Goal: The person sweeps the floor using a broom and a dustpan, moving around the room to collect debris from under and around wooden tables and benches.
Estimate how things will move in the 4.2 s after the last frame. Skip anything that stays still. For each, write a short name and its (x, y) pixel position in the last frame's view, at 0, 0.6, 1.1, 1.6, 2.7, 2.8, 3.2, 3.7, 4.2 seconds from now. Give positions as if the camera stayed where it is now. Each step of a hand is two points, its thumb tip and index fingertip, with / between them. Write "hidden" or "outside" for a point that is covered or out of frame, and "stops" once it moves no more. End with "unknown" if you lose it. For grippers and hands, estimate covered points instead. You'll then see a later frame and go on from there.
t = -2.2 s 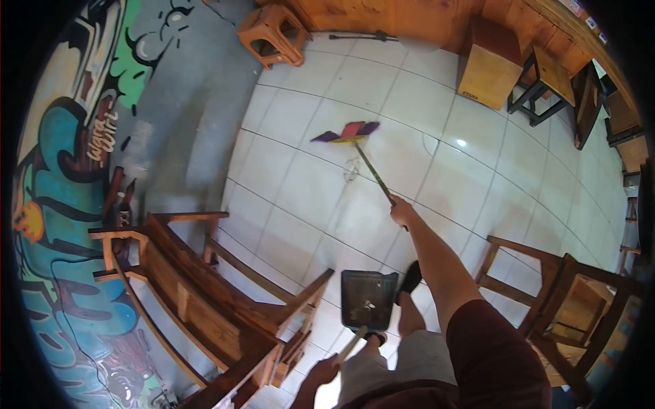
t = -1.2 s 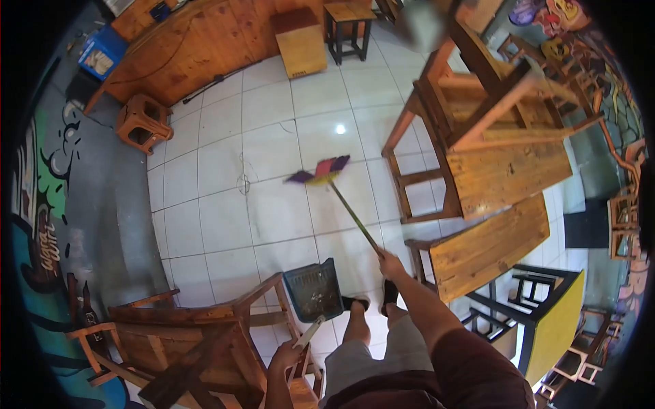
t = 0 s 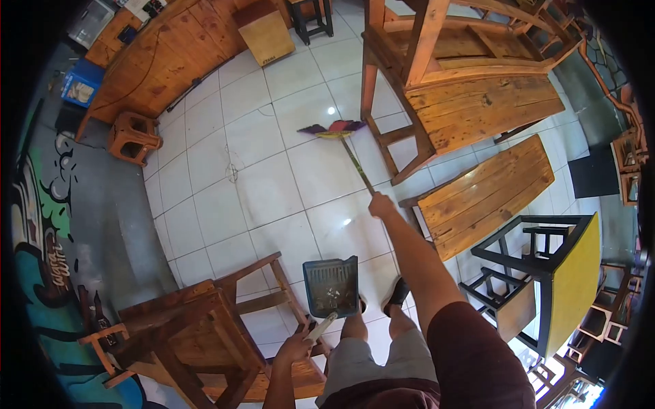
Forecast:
purple and red broom: (348, 149) (364, 245) (316, 207) (380, 244) (347, 285) (349, 289) (418, 348) (464, 307) (482, 290)
dark teal long-handled dustpan: (333, 289) (310, 282) (338, 310) (357, 325) (355, 382) (357, 384) (370, 371) (393, 366) (422, 358)
left hand: (311, 341)/(312, 332) (305, 334)/(305, 325) (336, 370)/(334, 366) (358, 382)/(351, 375) outside outside (361, 408)/(357, 404) (383, 405)/(376, 400) (409, 401)/(404, 395)
right hand: (374, 208)/(377, 205) (429, 330)/(430, 321) (378, 254)/(375, 243) (456, 307)/(455, 299) (390, 327)/(391, 315) (398, 329)/(398, 317) (462, 389)/(463, 386) (478, 365)/(481, 365) (495, 358)/(497, 358)

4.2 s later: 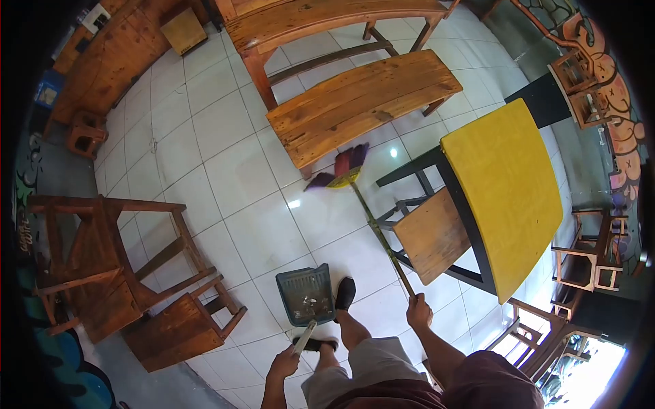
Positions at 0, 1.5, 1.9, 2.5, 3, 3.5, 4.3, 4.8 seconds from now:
purple and red broom: (361, 199) (224, 223) (306, 294) (291, 255) (368, 343) (361, 305) (285, 396) (204, 396)
dark teal long-handled dustpan: (306, 297) (287, 342) (269, 364) (283, 365) (300, 376) (339, 375) outside outside
left hand: (294, 354)/(291, 348) (291, 398)/(287, 391) (289, 406)/(289, 402) outside/(275, 404) outside/(299, 408) outside outside outside
right hand: (411, 297)/(416, 298) (282, 280)/(284, 276) (387, 343)/(392, 336) (342, 313)/(348, 309) (428, 390)/(431, 388) (416, 354)/(419, 350) (358, 407)/(366, 401) (248, 404)/(254, 399)

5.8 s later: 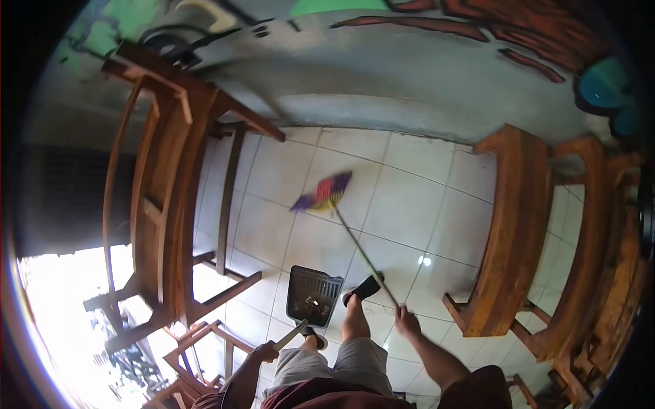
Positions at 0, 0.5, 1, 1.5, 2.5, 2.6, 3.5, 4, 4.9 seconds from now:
purple and red broom: (342, 220) (335, 220) (453, 236) (481, 219) (461, 230) (425, 255) (393, 290) (441, 236) (386, 406)
dark teal long-handled dustpan: (312, 298) (297, 293) (301, 282) (334, 270) (333, 282) (329, 281) (316, 260) (325, 263) (395, 388)
left hand: (277, 353)/(274, 347) (265, 352)/(264, 348) (266, 337)/(262, 332) (289, 332)/(286, 325) (286, 335)/(281, 328) (285, 331)/(280, 329) (259, 299)/(255, 286) (260, 285)/(260, 270) (346, 389)/(342, 379)
right hand: (395, 313)/(398, 309) (379, 302)/(384, 299) (423, 319)/(420, 323) (436, 280)/(439, 277) (408, 311)/(411, 307) (392, 345)/(397, 341) (385, 377)/(389, 381) (404, 314)/(407, 313) outside

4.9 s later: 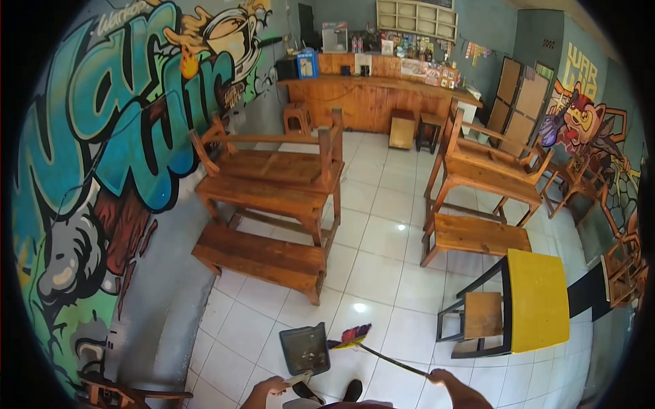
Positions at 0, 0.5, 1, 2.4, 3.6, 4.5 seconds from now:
purple and red broom: (372, 351) (398, 286) (423, 226) (408, 134) (336, 117) (307, 134)
dark teal long-handled dustpan: (305, 351) (349, 291) (381, 233) (378, 134) (327, 132) (336, 146)
left hand: (290, 387)/(285, 389) (324, 337)/(321, 332) (365, 255)/(361, 259) (381, 145)/(377, 150) (341, 134)/(338, 139) (350, 138)/(350, 141)
right hand: (423, 376)/(431, 379) (406, 329)/(406, 337) (437, 269)/(435, 280) (424, 147)/(427, 150) (361, 117)/(365, 120) (338, 127)/(338, 129)

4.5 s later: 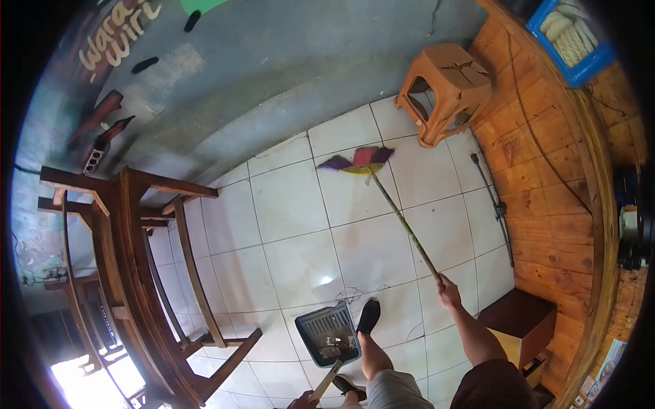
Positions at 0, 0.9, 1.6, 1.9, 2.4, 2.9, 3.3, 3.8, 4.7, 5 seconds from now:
purple and red broom: (381, 187) (323, 200) (330, 291) (243, 219) (368, 331) (396, 202) (407, 327) (484, 282) (425, 358) (359, 378)
dark teal long-handled dustpan: (329, 336) (311, 336) (271, 344) (262, 347) (279, 343) (314, 350) (318, 347) (363, 356) (331, 368) (328, 387)
left hand: (314, 398)/(315, 393) (301, 403)/(298, 397) (264, 402)/(260, 396) (257, 403)/(254, 395) (267, 394)/(263, 388) (279, 404)/(276, 392) (300, 401)/(294, 398) (302, 408)/(301, 394) (272, 385)/(275, 374) (277, 398)/(277, 386)
right hand: (438, 274)/(437, 270) (382, 287)/(383, 280) (383, 382)/(386, 371) (295, 286)/(300, 276) outside/(415, 403) (410, 279)/(412, 277) (429, 403)/(431, 402) (443, 341)/(444, 339) (360, 407)/(362, 406) outside

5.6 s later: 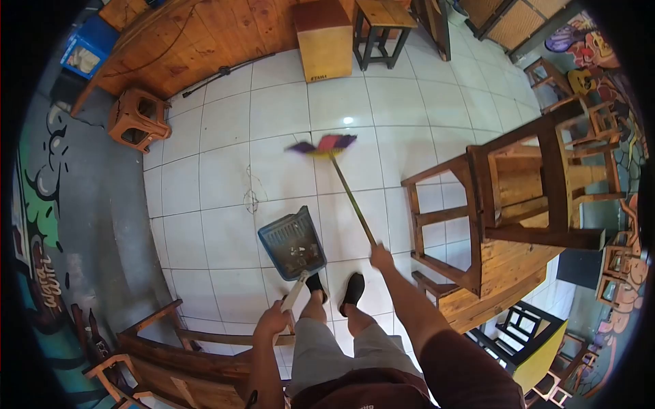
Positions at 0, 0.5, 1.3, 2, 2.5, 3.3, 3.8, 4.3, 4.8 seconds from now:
purple and red broom: (338, 169) (372, 267) (384, 261) (377, 289) (343, 311) (376, 349) (393, 394) (361, 382) outside
dark teal long-handled dustpan: (293, 245) (322, 302) (342, 322) (364, 371) (365, 402) outside outside outside outside
left hand: (288, 313)/(281, 304) (303, 355)/(300, 345) (322, 364)/(318, 357) (359, 408)/(353, 404) outside outside outside outside outside
right hand: (374, 253)/(376, 249) (417, 338)/(421, 337) (405, 333)/(407, 328) (422, 340)/(424, 338) (397, 351)/(400, 346) (396, 374)/(398, 372) outside (406, 397)/(408, 392) outside

